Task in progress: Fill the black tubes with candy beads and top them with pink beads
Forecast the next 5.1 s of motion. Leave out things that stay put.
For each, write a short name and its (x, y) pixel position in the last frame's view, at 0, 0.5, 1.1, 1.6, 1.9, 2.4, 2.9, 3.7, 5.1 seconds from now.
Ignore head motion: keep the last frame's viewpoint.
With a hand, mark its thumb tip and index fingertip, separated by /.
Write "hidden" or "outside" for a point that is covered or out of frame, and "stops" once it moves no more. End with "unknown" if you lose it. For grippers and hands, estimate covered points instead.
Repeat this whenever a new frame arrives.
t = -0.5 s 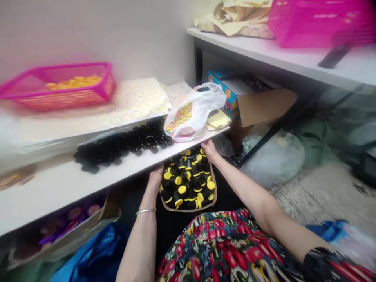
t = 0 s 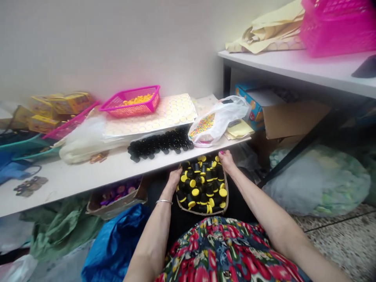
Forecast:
cardboard box of yellow-capped black tubes: (201, 186) (201, 184) (199, 179) (202, 169) stops
white plastic bag of candy beads: (214, 123) (214, 123) (214, 123) (212, 121) (212, 119) (212, 120) (215, 115) (212, 115) (213, 109)
small pink scoop: (222, 154) (221, 156) (221, 138) (216, 131) (216, 123) (220, 111) (228, 111) hidden (209, 90)
left hand: (184, 167)/(185, 169) (182, 165)/(184, 165) (185, 165)/(184, 162) (201, 149)/(207, 141) (198, 141)/(202, 138) (192, 112)/(196, 112) (200, 102)/(202, 106) (210, 92)/(208, 100) (222, 124)/(205, 112)
right hand: (219, 152)/(223, 153) (219, 158)/(219, 156) (219, 140)/(218, 139) (214, 134)/(214, 133) (213, 126)/(216, 124) (217, 113)/(221, 111) (226, 114)/(228, 112) (212, 107)/(212, 106) (205, 92)/(209, 91)

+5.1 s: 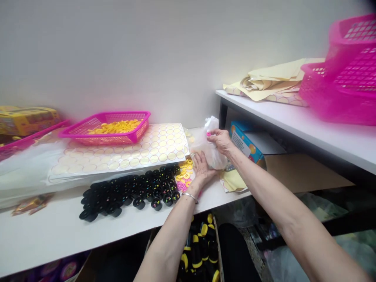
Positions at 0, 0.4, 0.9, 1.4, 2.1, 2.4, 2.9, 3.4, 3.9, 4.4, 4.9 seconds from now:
white plastic bag of candy beads: (210, 149) (211, 148) (209, 148) (214, 149) (211, 154) (217, 155) (220, 154) (210, 159) (210, 163) (213, 159) (212, 158)
small pink scoop: (209, 134) (213, 136) (217, 146) (227, 137) (216, 157) (218, 152) (222, 143) (222, 154) (222, 166) (223, 144) (220, 148)
left hand: (220, 170)/(200, 151) (222, 169)/(198, 151) (211, 165)/(200, 150) (193, 160)/(195, 159) (212, 154)/(211, 142) (211, 160)/(213, 153) (221, 151)/(217, 147) (201, 167)/(197, 163) (203, 162)/(196, 152) (203, 136)/(205, 140) (205, 138)/(205, 140)
right hand: (205, 136)/(208, 133) (209, 139)/(213, 136) (212, 145)/(217, 144) (223, 137)/(227, 136) (216, 161)/(215, 160) unknown

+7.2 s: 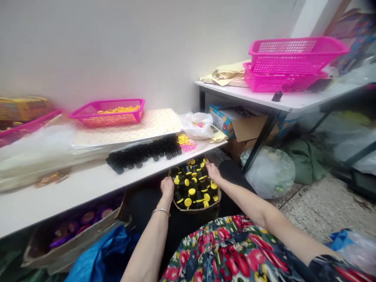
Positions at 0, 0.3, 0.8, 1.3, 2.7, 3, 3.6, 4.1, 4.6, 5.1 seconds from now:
left hand: (174, 176)/(170, 175) (171, 176)/(172, 180) (168, 179)/(171, 182) (165, 173)/(168, 179) (172, 159)/(170, 156) (172, 159)/(170, 156) (173, 159)/(170, 156) (171, 159)/(171, 157) (170, 157)/(171, 157) (168, 157)/(166, 155)
right hand: (207, 162)/(207, 166) (206, 163)/(205, 167) (202, 159)/(204, 160) (191, 143)/(190, 144) (184, 153)/(183, 157) (184, 154)/(183, 157) (184, 153)/(183, 156) (168, 153)/(169, 158) (170, 154)/(169, 158) (189, 150)/(188, 152)

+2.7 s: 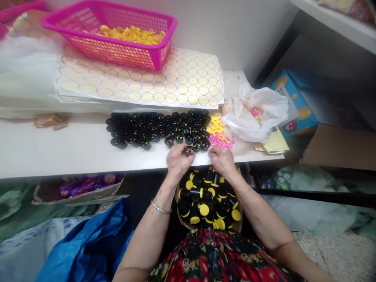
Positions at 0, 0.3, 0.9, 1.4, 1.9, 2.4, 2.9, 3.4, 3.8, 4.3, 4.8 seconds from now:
open black tube: (189, 150) (189, 151) (189, 152) (188, 153) (185, 152) (184, 150) (183, 148) (179, 146) stops
left hand: (192, 154)/(190, 148) (192, 155)/(190, 148) (193, 156)/(190, 149) (191, 155)/(192, 151) (190, 154)/(191, 151) (187, 151)/(185, 147) (188, 157)/(183, 150) (200, 150)/(196, 140) (200, 151)/(199, 145) (201, 155)/(200, 148) (202, 155)/(201, 148)
right hand: (212, 153)/(208, 155) (211, 153)/(207, 155) (211, 153)/(208, 156) (189, 150)/(188, 155) (191, 150)/(188, 155) (221, 151)/(218, 153) (217, 155)/(213, 157) (217, 153)/(214, 156) (214, 151)/(212, 154) (212, 154)/(209, 154) (215, 153)/(213, 156)

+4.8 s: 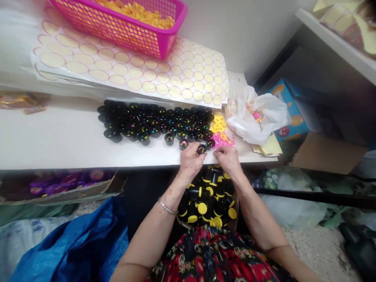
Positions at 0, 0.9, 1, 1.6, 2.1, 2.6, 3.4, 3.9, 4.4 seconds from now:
open black tube: (201, 149) (202, 150) (202, 150) (201, 151) (201, 148) (199, 147) (194, 144) stops
left hand: (205, 153)/(205, 146) (205, 154)/(205, 149) (204, 154)/(206, 149) (202, 154)/(205, 153) (203, 153)/(203, 147) (200, 150)/(199, 143) (214, 151)/(209, 141) (214, 149)/(213, 142) (214, 151)/(214, 145)
right hand: (217, 153)/(214, 155) (216, 151)/(213, 153) (213, 149)/(209, 151) (205, 148)/(204, 155) (224, 150)/(220, 151) (226, 150)/(222, 151) (223, 154)/(220, 157) (223, 151)/(222, 155) (223, 153)/(219, 154)

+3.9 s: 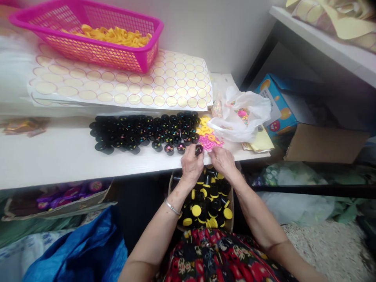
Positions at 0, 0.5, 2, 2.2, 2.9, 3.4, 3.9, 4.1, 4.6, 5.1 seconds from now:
left hand: (202, 151)/(200, 145) (202, 154)/(201, 148) (202, 154)/(201, 148) (202, 154)/(199, 145) (155, 155)/(150, 144) unknown
right hand: (211, 153)/(211, 156) (211, 154)/(208, 156) (222, 152)/(220, 151) (216, 150)/(214, 150) (212, 153)/(210, 156) (207, 153)/(204, 156) (156, 145)/(160, 151) (157, 147)/(160, 152) (164, 144)/(165, 148) (199, 146)/(195, 149)

